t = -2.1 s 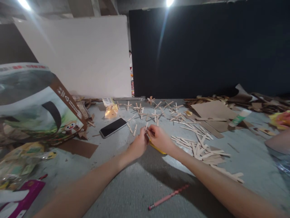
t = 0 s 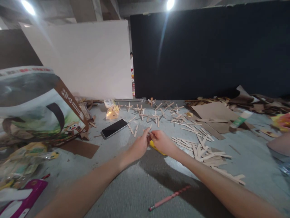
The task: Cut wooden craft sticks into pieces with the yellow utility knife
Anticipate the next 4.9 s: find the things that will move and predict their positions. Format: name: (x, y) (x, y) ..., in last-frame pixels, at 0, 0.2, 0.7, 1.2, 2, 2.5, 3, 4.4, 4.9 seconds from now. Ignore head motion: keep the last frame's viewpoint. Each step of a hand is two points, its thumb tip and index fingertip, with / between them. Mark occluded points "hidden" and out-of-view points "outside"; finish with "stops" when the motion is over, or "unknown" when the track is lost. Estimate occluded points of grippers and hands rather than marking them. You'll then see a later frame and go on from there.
wooden craft stick: (150, 128) (150, 129) (149, 129) (150, 130) (149, 134) (148, 134) (147, 134) (138, 129) (142, 126)
wooden craft stick: hidden hidden hidden (143, 132) hidden hidden hidden (158, 123) (151, 127)
left hand: (149, 140)/(152, 131) (149, 140)/(152, 131) (147, 139)/(150, 130) (149, 144)/(151, 132) (148, 134)/(150, 139) (146, 130)/(151, 138) (147, 135)/(150, 137) (142, 129)/(141, 132) (144, 127)/(144, 127)
right hand: (150, 135)/(150, 142) (149, 134)/(149, 141) (149, 134)/(153, 142) (150, 137)/(152, 143) (151, 136)/(147, 131) (150, 135)/(150, 139) (153, 136)/(152, 139) (155, 133)/(155, 135) (155, 131)/(156, 134)

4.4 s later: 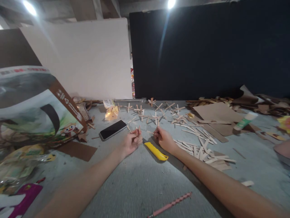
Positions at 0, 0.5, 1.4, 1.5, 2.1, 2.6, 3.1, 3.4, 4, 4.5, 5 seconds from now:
yellow utility knife: (156, 151) (156, 151) (156, 151) (145, 144) (147, 134) (146, 134) (147, 135) (147, 136) (147, 140) (147, 147) (147, 145)
wooden craft stick: (137, 131) (141, 128) (137, 132) (136, 132) (138, 132) (139, 133) (140, 131) (140, 131) (142, 128) (143, 128) (140, 126)
wooden craft stick: (158, 125) (150, 129) (150, 134) stops
left hand: (141, 132)/(140, 135) (144, 129)/(144, 129) (142, 129)/(138, 132) (141, 129)/(138, 130) (142, 129)/(142, 133) (143, 130)/(141, 135) (143, 130)/(141, 134) (142, 130)/(141, 134) (143, 131)/(140, 135) (144, 132)/(141, 136) (141, 130)/(140, 132)
right hand: (155, 135)/(155, 137) (155, 133)/(156, 136) (153, 137)/(153, 135) (147, 145)/(149, 141) (149, 134)/(147, 136) (149, 136)/(147, 136) (150, 137)/(147, 134) (151, 138)/(148, 135) (148, 138)/(147, 144) (145, 137)/(148, 144) (150, 133)/(150, 136)

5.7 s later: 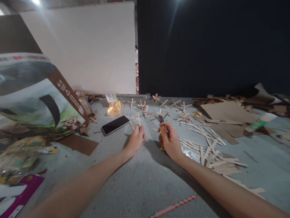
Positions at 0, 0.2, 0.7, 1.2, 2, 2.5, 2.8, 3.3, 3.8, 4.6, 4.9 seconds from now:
yellow utility knife: (162, 136) (160, 131) (164, 144) (168, 153) (169, 152) (167, 152) (168, 150) (169, 146) (168, 147) (167, 148) (169, 145)
wooden craft stick: (139, 122) (142, 122) (145, 121) (149, 124) (149, 124) (149, 124) (148, 124) (148, 125) (147, 124) (149, 125) (149, 124)
left hand: (145, 124)/(142, 132) (145, 124)/(144, 132) (147, 125)/(148, 133) (150, 133)/(150, 140) (150, 134)/(149, 140) (151, 138)/(149, 140) (151, 140)/(149, 140) (149, 136)/(148, 139) (149, 138)/(148, 137) (151, 135)/(151, 139) (151, 137)/(151, 140)
right hand: (162, 128)/(160, 127) (159, 131)/(157, 125) (156, 137)/(158, 132) (157, 142)/(153, 139) (156, 141)/(153, 140) (156, 141)/(152, 141) (155, 139)/(152, 140) (156, 135)/(153, 138) unknown

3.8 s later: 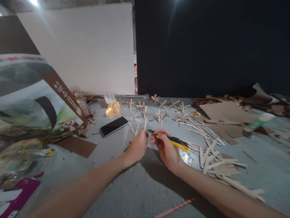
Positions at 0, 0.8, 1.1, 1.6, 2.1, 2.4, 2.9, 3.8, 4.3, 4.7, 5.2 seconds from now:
yellow utility knife: (167, 148) (166, 149) (168, 147) (170, 142) (171, 142) (171, 138) (171, 138) (163, 139) (165, 140) (166, 140) (168, 140)
wooden craft stick: (145, 125) (148, 126) (148, 125) (149, 125) (144, 123) (144, 124) (143, 123) (149, 132) (144, 130) (146, 128) (141, 127)
left hand: (148, 139)/(147, 139) (150, 136)/(150, 140) (150, 138)/(149, 141) (150, 135)/(149, 141) (146, 126)/(143, 136) (146, 126)/(142, 137) (146, 127)/(145, 135) (151, 131)/(147, 136) (147, 127)/(143, 132) (152, 131)/(149, 134) (148, 128)/(145, 132)

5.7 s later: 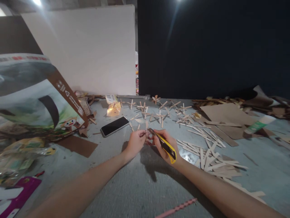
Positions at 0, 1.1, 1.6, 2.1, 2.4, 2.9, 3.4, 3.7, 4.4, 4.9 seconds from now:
yellow utility knife: (165, 145) (163, 145) (167, 142) (167, 143) (166, 142) (165, 142) (166, 143) (166, 143) (165, 140) (169, 139)
left hand: (152, 133)/(150, 138) (152, 134)/(152, 139) (150, 130)/(147, 130) (149, 129)/(146, 132) (150, 131)/(148, 130) (151, 133)/(148, 131) (150, 139)/(151, 130) (153, 138)/(151, 124) (151, 136)/(149, 124) (152, 134)/(148, 124)
right hand: (155, 138)/(154, 134) (153, 137)/(152, 135) (157, 134)/(158, 129) (155, 137)/(153, 134) (154, 138)/(155, 134) (153, 139)/(153, 135) (155, 140)/(154, 138) (154, 139)/(154, 138) (152, 137)/(152, 134) (155, 135)/(152, 134)

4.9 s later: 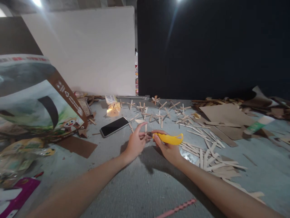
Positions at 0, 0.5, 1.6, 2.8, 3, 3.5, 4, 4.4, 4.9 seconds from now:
yellow utility knife: (168, 139) (166, 139) (166, 139) (168, 137) (169, 137) (169, 137) (170, 141) (181, 136) (165, 133)
wooden craft stick: (146, 130) (147, 130) (147, 130) (148, 133) (149, 133) (149, 134) (149, 132) (142, 126) (138, 126)
left hand: (151, 135)/(148, 124) (152, 136)/(148, 124) (151, 141)/(149, 125) (150, 141)/(151, 127) (150, 141)/(151, 127) (150, 142)/(152, 128) (147, 141)/(150, 126) (144, 131)/(143, 122) (141, 124)/(141, 131)
right hand: (155, 136)/(152, 135) (154, 136)/(151, 135) (154, 137)/(151, 135) (155, 136)/(153, 136) (155, 136)/(153, 136) (155, 136)/(154, 136) (158, 137)/(155, 135) (166, 129)/(164, 128) (161, 129)/(163, 121)

